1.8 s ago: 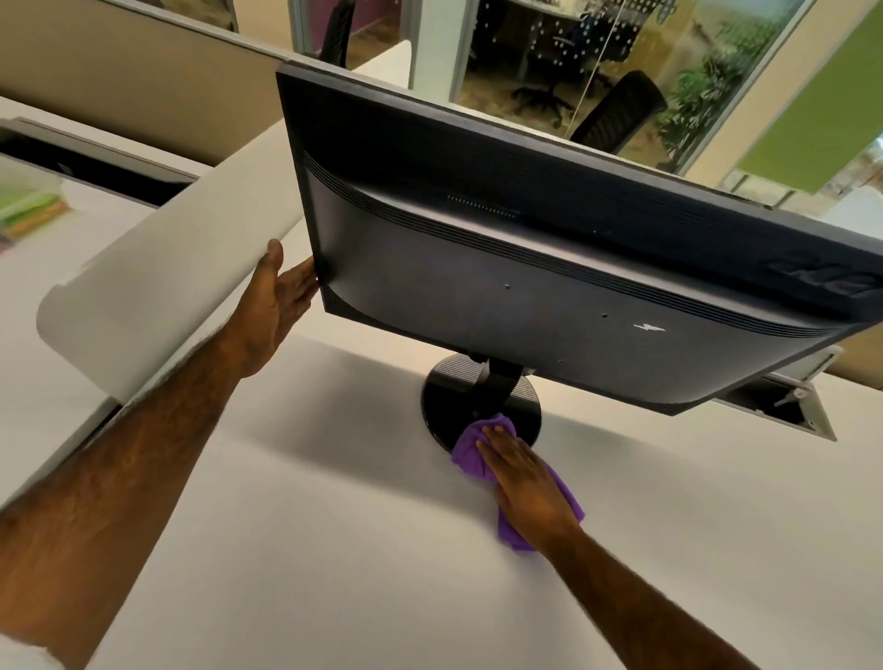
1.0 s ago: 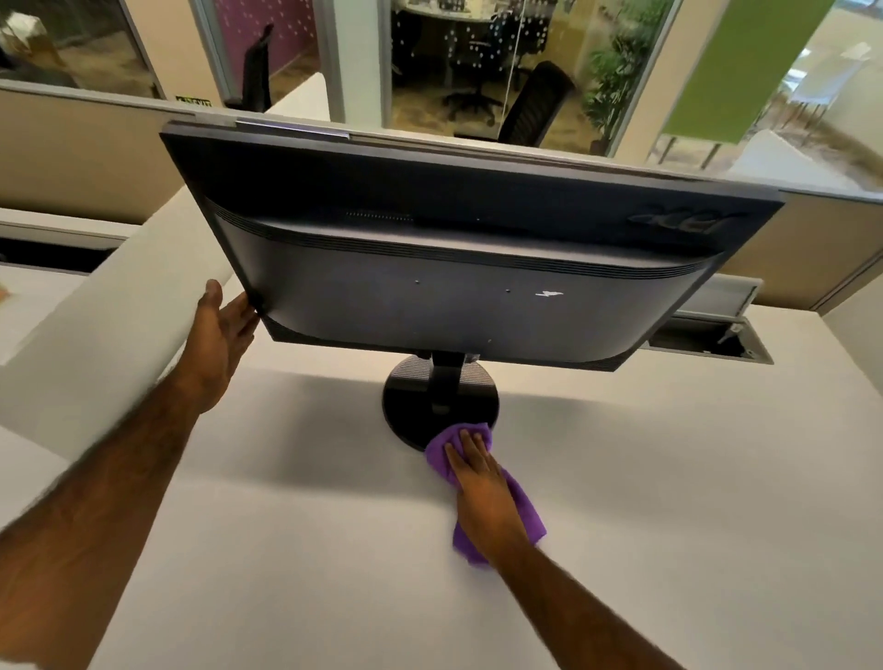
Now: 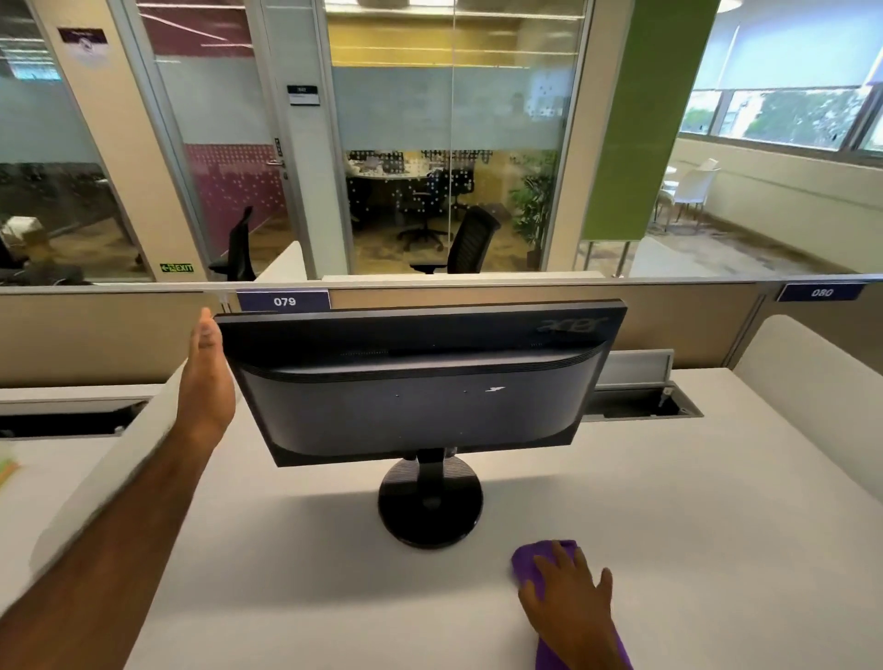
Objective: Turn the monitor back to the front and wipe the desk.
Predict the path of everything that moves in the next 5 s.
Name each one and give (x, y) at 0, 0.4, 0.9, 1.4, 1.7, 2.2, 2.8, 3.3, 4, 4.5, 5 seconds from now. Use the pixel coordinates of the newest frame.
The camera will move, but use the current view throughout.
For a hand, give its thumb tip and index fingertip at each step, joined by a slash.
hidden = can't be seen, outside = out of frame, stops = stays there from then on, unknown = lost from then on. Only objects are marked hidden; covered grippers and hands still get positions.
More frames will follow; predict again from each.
black computer monitor: (428, 384) (428, 384) (428, 384) (431, 385) (431, 385) (435, 389) (433, 388) (438, 396) (446, 398) (449, 403) (444, 410)
left hand: (203, 317)/(214, 308) (242, 311)/(244, 299) (302, 340)/(286, 301) (326, 344)/(307, 295) (325, 345)/(305, 296) (341, 323)/(312, 291) (400, 311)/(361, 281) (407, 305)/(373, 276) (414, 302)/(389, 273) (460, 315)/(418, 286) (479, 320)/(439, 288)
right hand: (527, 595)/(535, 578) (548, 657)/(549, 601) (522, 454)/(544, 420) (532, 331)/(557, 286) (531, 334)/(560, 293) (532, 355)/(571, 308) (523, 372)/(572, 320) (512, 403)/(571, 344) (486, 450)/(558, 386) (529, 432)/(605, 374) (502, 481)/(583, 431)

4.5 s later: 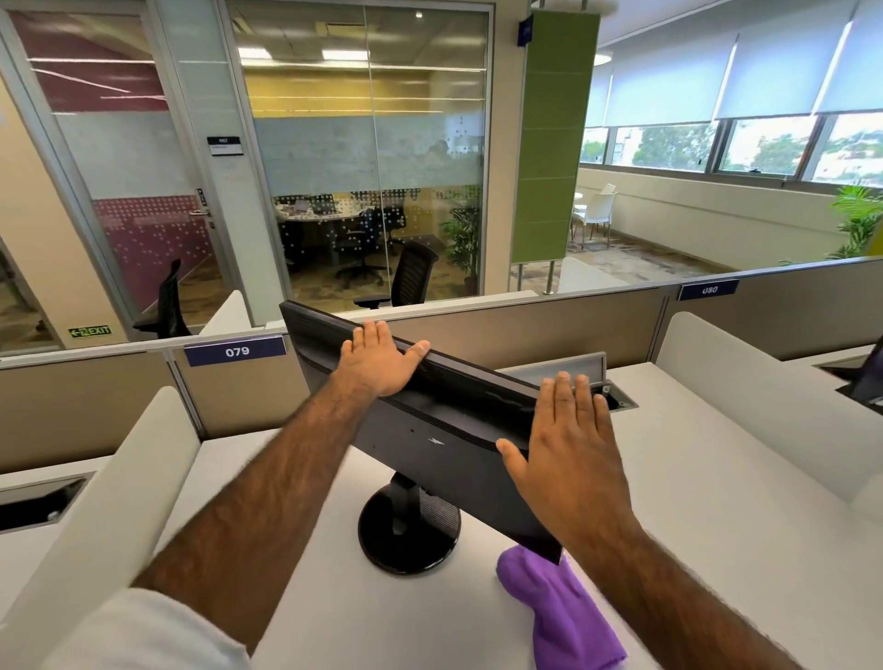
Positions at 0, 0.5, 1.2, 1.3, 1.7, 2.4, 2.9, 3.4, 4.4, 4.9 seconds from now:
black computer monitor: (421, 426) (416, 434) (454, 452) (463, 449) (461, 447) (457, 448) (447, 451) (449, 448) (422, 442) (415, 442)
left hand: (422, 343)/(380, 322) (441, 346)/(399, 322) (489, 374)/(419, 345) (502, 378)/(423, 347) (503, 385)/(425, 349) (491, 399)/(427, 352) (477, 390)/(426, 354) (525, 404)/(454, 368) (391, 450)/(363, 384) (418, 429)/(327, 396)
right hand: (499, 435)/(552, 376) (482, 482)/(542, 427) (496, 341)/(444, 310) (480, 333)/(420, 306) (446, 344)/(380, 337) (449, 346)/(387, 333) (432, 346)/(380, 327) (434, 344)/(381, 321) (450, 346)/(404, 318) (462, 338)/(424, 302)

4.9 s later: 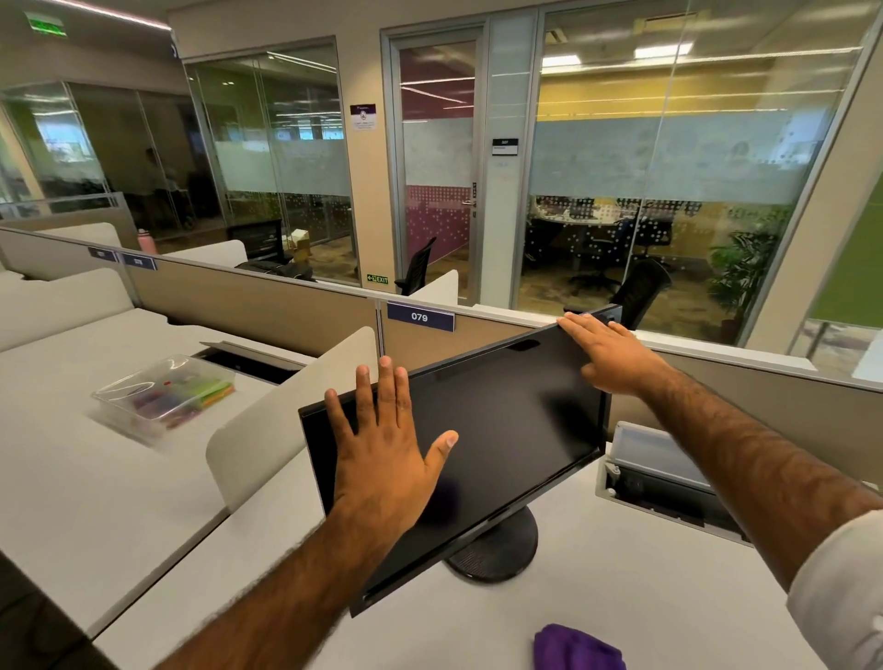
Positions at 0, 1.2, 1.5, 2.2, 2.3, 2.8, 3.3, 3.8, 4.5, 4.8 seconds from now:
black computer monitor: (469, 445) (487, 438) (492, 437) (497, 437) (498, 435) (499, 433) (506, 439) (503, 438) (494, 427) (494, 427)
left hand: (448, 427)/(391, 363) (393, 382)/(387, 334) (390, 375)/(390, 331) (397, 367)/(388, 322) (395, 364)/(387, 320) (391, 355)/(394, 315) (392, 353)/(399, 314) (397, 351)/(400, 314) (441, 395)/(437, 344) (473, 511)/(484, 460)
right hand: (590, 370)/(561, 318) (610, 376)/(618, 334) (616, 380)/(624, 339) (611, 391)/(630, 347) (609, 390)/(630, 347) (601, 397)/(632, 357) (598, 405)/(637, 363) (588, 399)/(636, 362) (501, 402)/(544, 360) (514, 512)/(559, 476)

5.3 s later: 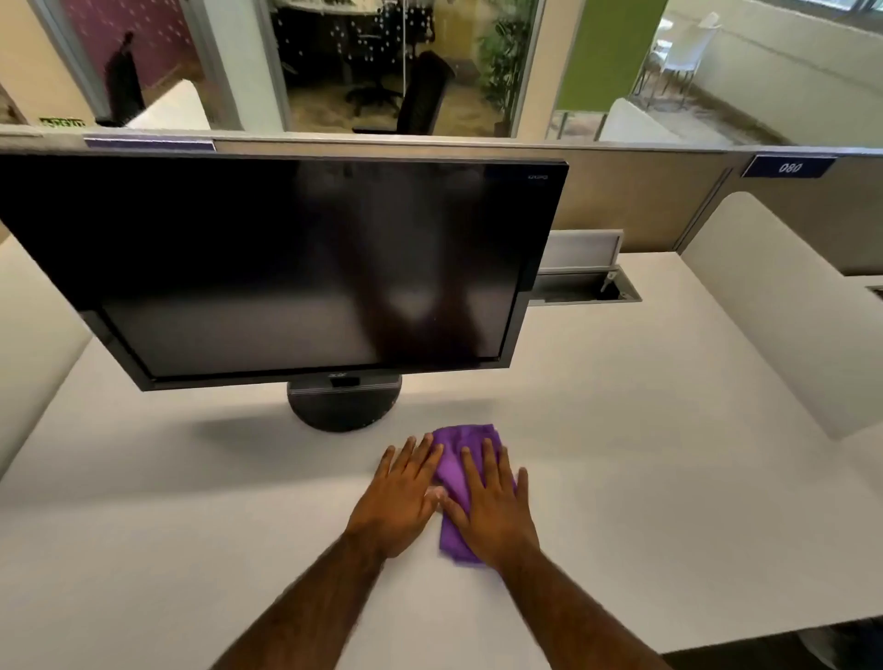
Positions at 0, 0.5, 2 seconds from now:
purple cloth: (469, 490) (489, 489) (592, 377)
left hand: (445, 488)/(438, 439) (479, 474)/(446, 437) (528, 397)/(512, 376)
right hand: (441, 490)/(469, 440) (500, 465)/(513, 460) (553, 379)/(574, 343)

